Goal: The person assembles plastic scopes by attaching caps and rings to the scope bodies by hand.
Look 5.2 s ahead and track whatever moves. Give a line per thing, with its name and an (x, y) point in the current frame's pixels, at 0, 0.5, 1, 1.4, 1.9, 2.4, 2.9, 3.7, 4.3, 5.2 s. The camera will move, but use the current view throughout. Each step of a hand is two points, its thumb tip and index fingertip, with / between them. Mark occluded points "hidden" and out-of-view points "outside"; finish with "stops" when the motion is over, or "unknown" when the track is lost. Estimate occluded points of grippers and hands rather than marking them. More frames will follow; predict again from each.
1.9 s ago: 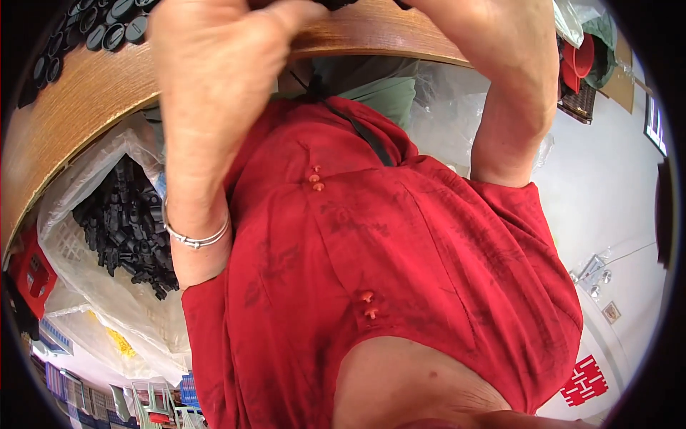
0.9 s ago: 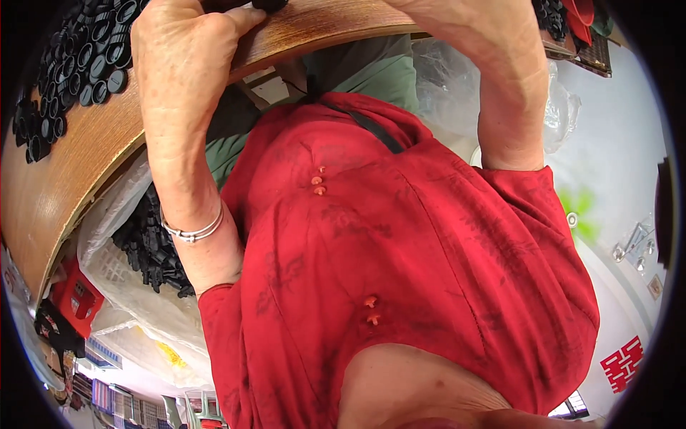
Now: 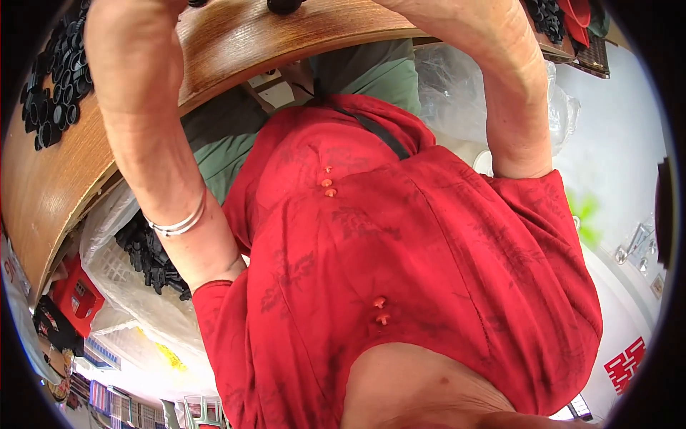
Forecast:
black plastic scope body: (284, 5) (281, 8) outside outside (333, 18) (173, 121) (202, 98) (200, 91) (166, 104) (335, 101)
small black ribbed cap: hidden hidden hidden hidden hidden outside outside (228, 96) (188, 114) hidden
right hand: outside outside outside outside (346, 67)/outside (280, 56)/(281, 15) (263, 10)/outside (256, 96)/(256, 81) (259, 115)/(241, 98) (368, 100)/(322, 72)

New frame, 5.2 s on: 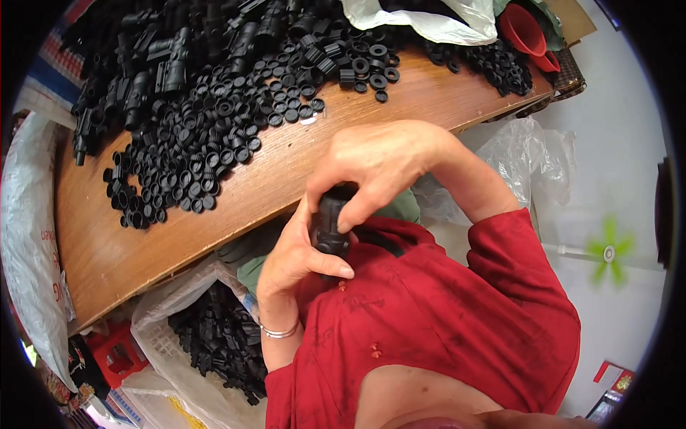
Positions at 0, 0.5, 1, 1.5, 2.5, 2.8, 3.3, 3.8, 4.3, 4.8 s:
black plastic scope body: (332, 227) (278, 215) (306, 192) (303, 208) (317, 223) (319, 250) (324, 248) (335, 244) (275, 263) hidden
small black ribbed cap: hidden hidden hidden hidden hidden (331, 268) (339, 254) (349, 244) hidden hidden
black slanted lens hood: hidden hidden (369, 43) (330, 172) (319, 195) (324, 209) (322, 206) (330, 202) (268, 234) hidden
left hand: (353, 271)/(343, 189) (260, 237)/(277, 169) (336, 232)/(307, 159) (335, 230)/(298, 164) (362, 236)/(330, 183) (313, 245)/(311, 208) (317, 225)/(317, 220) (325, 218)/(321, 214) (259, 249)/(258, 234) (159, 297)/(157, 301)
right hand: (348, 225)/(322, 211) outside (382, 54)/(373, 46) (351, 185)/(328, 174) (332, 191)/(326, 194) (345, 207)/(336, 195) (330, 232)/(318, 242) (339, 226)/(333, 237) (342, 233)/(331, 234) (332, 225)/(318, 221)

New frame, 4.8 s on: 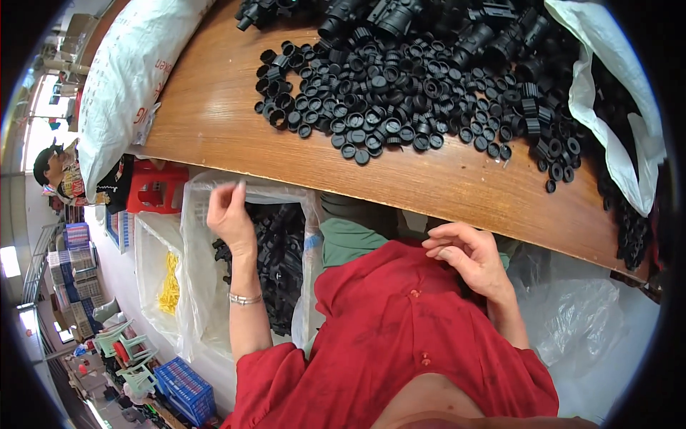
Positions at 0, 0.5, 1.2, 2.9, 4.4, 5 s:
black plastic scope body: (345, 13) (348, 4) (450, 222) (455, 229) (448, 245) (454, 242)
black ribbed sleeve ring: hidden hidden hidden (493, 205) (448, 209) (446, 199)
black eyepiece end ring: hidden hidden hidden hidden (486, 198) (468, 196)
left hand: (244, 185)/(239, 187) (353, 23)/(334, 11) (402, 200)/(403, 145) (447, 263)/(447, 208) (447, 257)/(446, 197) (431, 223)/(430, 190)
right hand: (444, 252)/(435, 239) (460, 230)/(449, 222) (447, 243)/(456, 185) (499, 221)/(502, 187) (497, 197)/(496, 190) (450, 280)/(459, 269)

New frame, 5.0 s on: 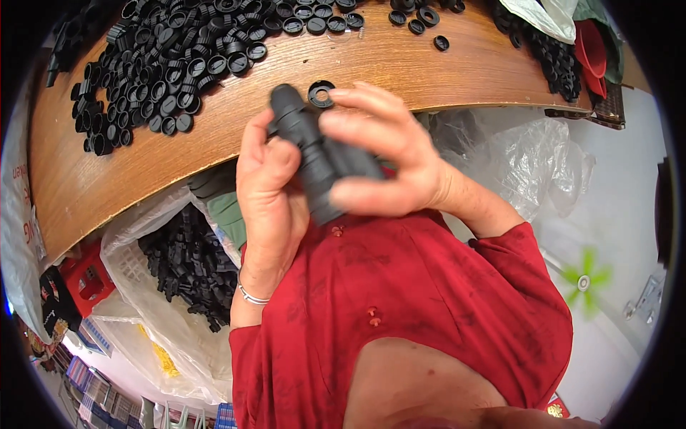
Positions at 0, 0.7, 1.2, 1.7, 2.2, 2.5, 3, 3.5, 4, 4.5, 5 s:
black plastic scope body: (317, 159) (366, 68) (356, 66) (400, 85) (373, 74) (390, 61) (369, 40) (331, 115) (263, 138) (283, 126) (273, 135)
black ribbed sleeve ring: (290, 112) (321, 94) (312, 92) hidden hidden hidden (305, 72) (273, 98) (243, 85) (253, 77) (262, 94)
black eyepiece end ring: (322, 94) hidden hidden hidden hidden hidden (297, 74) (264, 94) (239, 69) (246, 60) (258, 66)
small black ribbed cap: hidden hidden hidden hidden hidden hidden hidden hidden hidden (295, 126) (307, 147)
left hand: (285, 151)/(278, 113) (332, 116)/(313, 85) (316, 108)/(303, 86) (424, 102)/(414, 63) (396, 94)/(385, 45) (425, 91)/(410, 39) (211, 92)/(224, 10) (254, 134)/(283, 104) (204, 136)/(266, 89) (254, 116)/(261, 75) (366, 188)/(254, 88)
right hand: (353, 201)/(347, 188) (360, 99)/(394, 43) (350, 95)/(374, 38) (396, 100)/(414, 62) (378, 91)/(386, 49) (395, 89)/(411, 48) (353, 73)/(376, 17) (328, 151)/(360, 94) (338, 35)/(343, 23) (305, 142)/(299, 119) (315, 154)/(328, 153)

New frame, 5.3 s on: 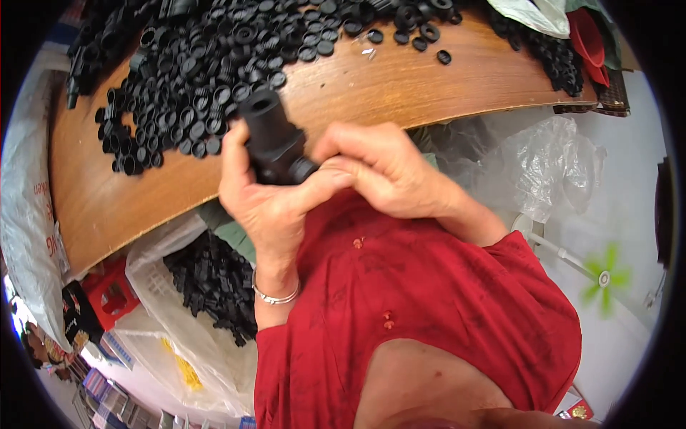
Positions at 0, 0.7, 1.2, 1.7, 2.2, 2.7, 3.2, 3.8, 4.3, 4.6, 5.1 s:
black plastic scope body: (279, 148) (256, 157) (357, 160) (288, 137) (325, 149) (331, 144) (340, 142) (258, 163) (273, 174) (272, 172) (310, 160)
black ribbed sleeve ring: (267, 119) (208, 125) hidden hidden hidden hidden hidden hidden hidden hidden hidden
black eyepiece end ring: (259, 104) (194, 116) hidden hidden hidden hidden hidden hidden hidden hidden hidden
black slanted lens hood: hidden hidden hidden hidden hidden hidden hidden (292, 95) (310, 104) (334, 83) (324, 129)
left hand: (349, 168)/(273, 119) (257, 183)/(237, 102) (377, 203)/(373, 128) (289, 166)/(303, 87) (325, 192)/(359, 113) (339, 192)/(369, 107) (350, 192)/(373, 100) (285, 208)/(244, 113) (291, 224)/(287, 108) (313, 220)/(285, 117) (365, 187)/(310, 117)
right hand: (333, 169)/(325, 165) (299, 222)/(295, 147) (378, 113)/(364, 96) outside outside outside outside (313, 111)/(281, 62) (334, 94)/(294, 77) (372, 48)/(313, 61) (335, 143)/(315, 98)

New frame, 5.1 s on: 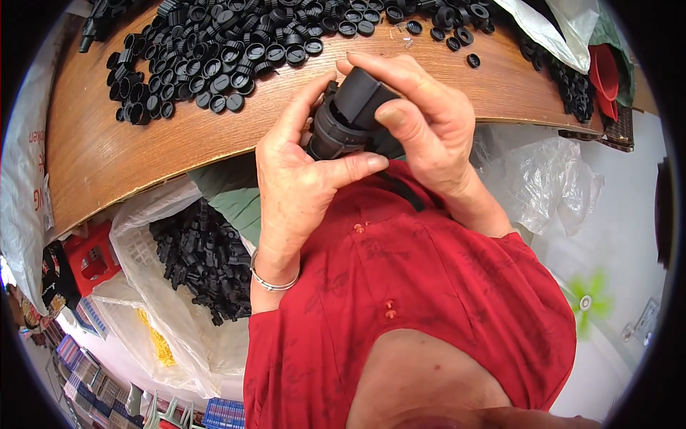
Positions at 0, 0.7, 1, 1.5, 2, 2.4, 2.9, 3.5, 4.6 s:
black plastic scope body: (337, 131) (346, 152) (352, 161) (353, 163) (360, 185) (345, 182) (351, 189) (352, 186) (365, 191)
black ribbed sleeve ring: hidden hidden hidden hidden hidden (338, 220) (350, 218) (353, 223) (364, 226)
black slanted lens hood: (364, 99) (368, 131) (375, 140) (373, 145) (377, 162) (358, 141) (358, 157) (358, 148) (369, 153)
left hand: (389, 166)/(341, 90) (378, 175)/(345, 106) (384, 186)/(360, 123) (382, 191)/(364, 130) (387, 198)/(363, 135) (353, 173)/(348, 160) (355, 183)/(340, 156) (349, 176)/(335, 153) (362, 163)/(350, 155)
right hand: (375, 114)/(360, 67) (387, 147)/(371, 104) (390, 154)/(379, 117) (389, 156)/(379, 125) (396, 167)/(383, 132) (369, 175)/(342, 180) (359, 186)/(340, 190) (364, 176)/(341, 182) (372, 174)/(354, 187)

